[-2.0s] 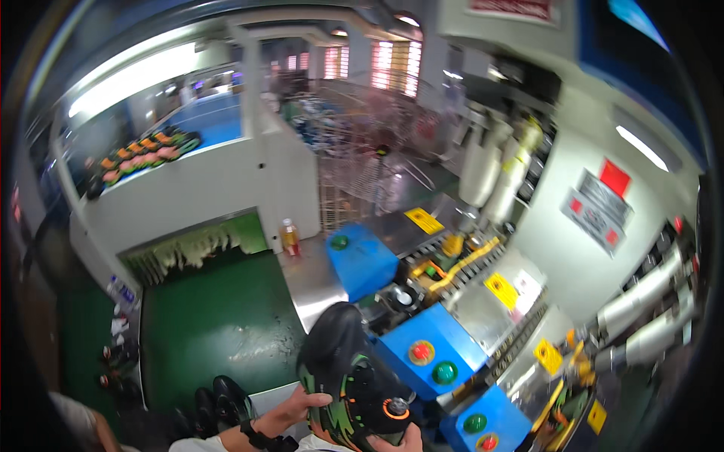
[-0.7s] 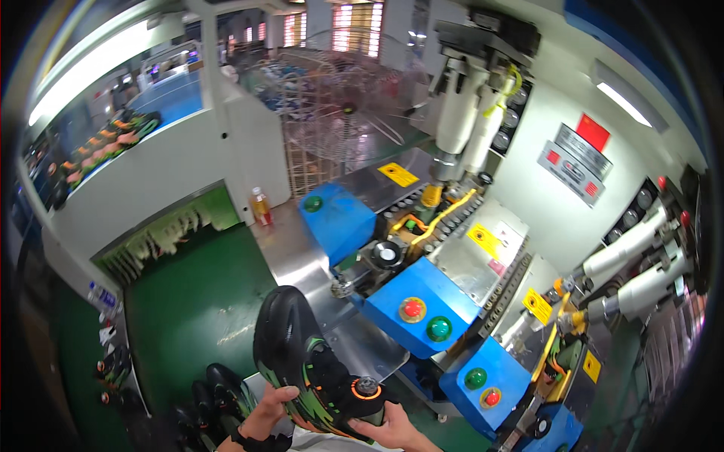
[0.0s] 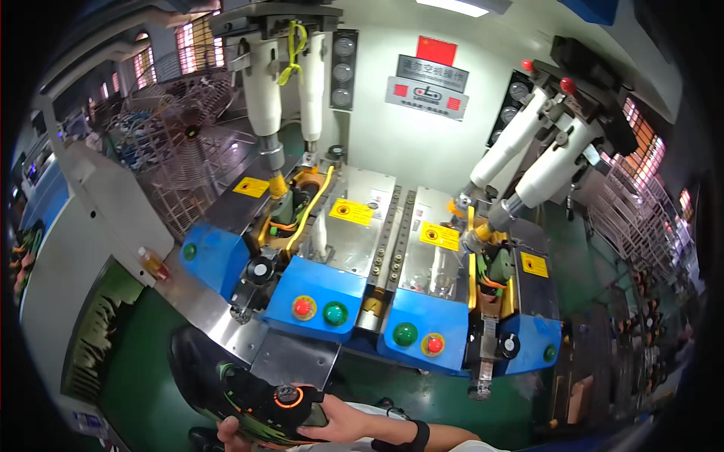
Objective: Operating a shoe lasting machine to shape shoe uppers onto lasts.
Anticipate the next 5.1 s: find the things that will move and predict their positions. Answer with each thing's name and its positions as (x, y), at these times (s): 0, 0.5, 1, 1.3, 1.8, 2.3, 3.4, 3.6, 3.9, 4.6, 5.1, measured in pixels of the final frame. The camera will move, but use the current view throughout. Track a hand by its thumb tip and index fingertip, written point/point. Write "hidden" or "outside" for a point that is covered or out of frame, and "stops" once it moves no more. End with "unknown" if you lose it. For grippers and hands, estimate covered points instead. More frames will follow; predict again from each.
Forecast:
black and green sneaker on last: (243, 390) (302, 378) (318, 301) (315, 288) (288, 213) (296, 216) (279, 214) stops
black and green sneaker on last: (287, 211) (287, 211) (292, 219) (274, 199) (178, 335) (221, 378) (261, 430) (245, 429) (244, 418) (244, 444) (241, 444)
black and green sneaker on last: (222, 451) (222, 451) (222, 451) (222, 451) (222, 451) (222, 451) (222, 451) (222, 451) (222, 451) (222, 451) outside
left hand: (230, 416)/(248, 389) (252, 383)/(246, 361) (296, 219)/(291, 204) (254, 214)/(263, 193) (172, 371)/(165, 364) (212, 413)/(214, 410) (267, 450)/(250, 441) (271, 439)/(247, 434) (277, 437)/(248, 427) outside outside
right hand: (301, 429)/(286, 390) (353, 402)/(348, 380) (359, 355)/(370, 328) (346, 324)/(360, 308) (297, 200)/(306, 200) (298, 207)/(312, 201) (351, 417)/(339, 403) (351, 408)/(339, 393) (275, 410)/(279, 402) (235, 442)/(252, 440) (238, 448)/(247, 448)

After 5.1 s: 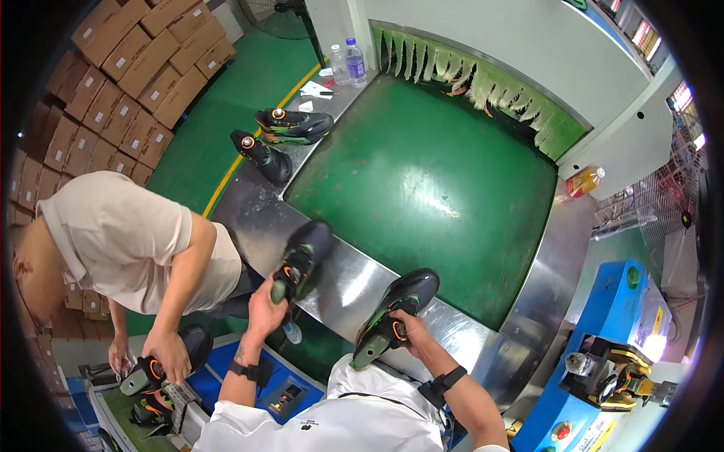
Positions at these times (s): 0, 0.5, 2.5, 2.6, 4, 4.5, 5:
black and green sneaker on last: (396, 314) (350, 289) hidden hidden hidden hidden hidden
black and green sneaker on last: (299, 262) (277, 258) stops
black and green sneaker on last: hidden hidden hidden hidden outside outside (427, 428)
black and green sneaker on last: hidden hidden (518, 355) (527, 356) outside outside outside
left hand: (282, 299)/(275, 272) (344, 307)/(327, 280) (464, 270)/(470, 241) (473, 287)/(484, 257) outside outside (420, 448)/(420, 438)
right hand: (392, 314)/(389, 317) (370, 288)/(370, 291) (504, 402)/(505, 400) (501, 406)/(502, 407) outside outside outside

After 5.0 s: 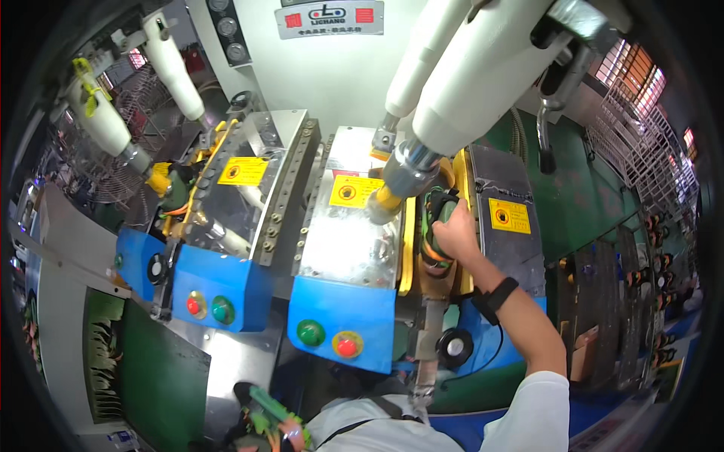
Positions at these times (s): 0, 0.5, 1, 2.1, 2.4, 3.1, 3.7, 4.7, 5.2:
black and green sneaker on last: (175, 194) (175, 194) (175, 194) (175, 194) (175, 194) (175, 194) (175, 194) (189, 206) (154, 232)
black and green sneaker on last: (266, 420) (258, 405) (260, 438) outside stops
black and green sneaker on last: hidden hidden hidden (113, 343) (113, 343) (119, 343) (162, 437) (189, 340) (176, 291)
left hand: (258, 439)/(261, 433) (245, 425)/(244, 400) outside/(244, 451) outside (167, 430)/(153, 423) (170, 416)/(162, 410) (158, 419)/(180, 418) (184, 224)/(177, 205) (140, 268)/(143, 247)
right hand: (443, 222)/(457, 203) (277, 321)/(280, 291) (283, 408)/(279, 404) outside/(239, 450) (165, 377)/(166, 368) (127, 344)/(122, 330) (170, 434)/(142, 419) (234, 400)/(243, 371) (189, 331)/(205, 306)

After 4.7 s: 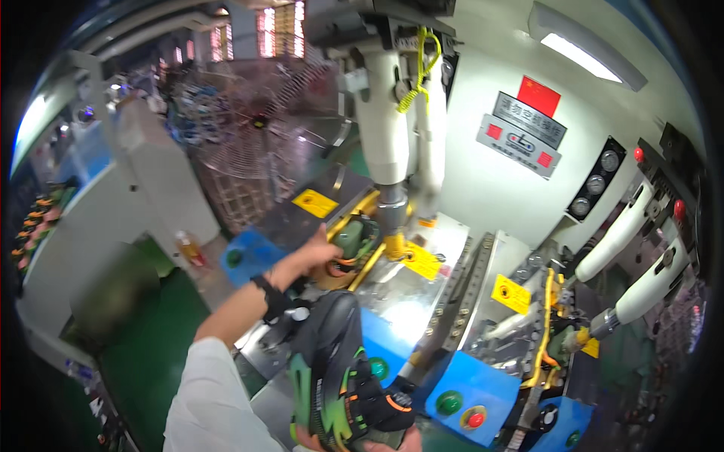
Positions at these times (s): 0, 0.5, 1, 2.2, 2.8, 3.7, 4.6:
black and green sneaker on last: (353, 243) (306, 249) (213, 375) (263, 406) (236, 449) outside hidden
black and green sneaker on last: (339, 379) (340, 324) (353, 243) (344, 240) stops
left hand: (339, 256)/(330, 232) (259, 267)/(267, 247) (198, 403)/(196, 397) (252, 433)/(240, 411) outside/(227, 451) outside (168, 414)/(158, 405)
right hand: (370, 444)/(383, 419) (362, 374)/(376, 354) (370, 231)/(379, 231) (360, 391)/(380, 360) (351, 449)/(349, 435) outside (110, 315)/(110, 306)

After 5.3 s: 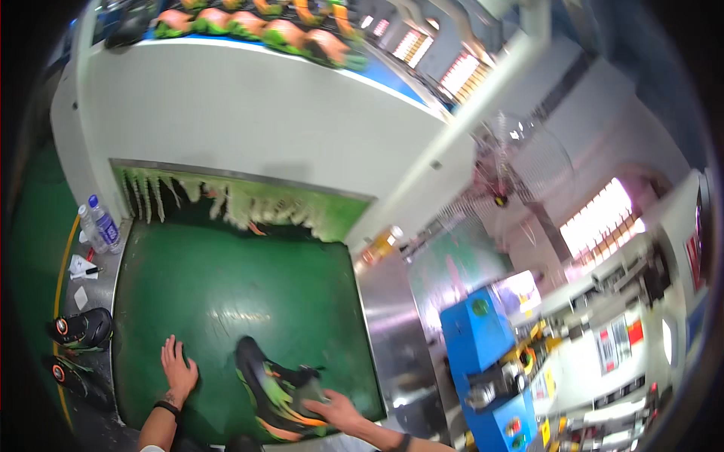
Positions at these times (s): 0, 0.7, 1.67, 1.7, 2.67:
black and green sneaker on last: (281, 393) outside hidden hidden outside
left hand: (189, 362)/(180, 345) outside outside outside outside
right hand: (305, 401)/(311, 395) outside unknown

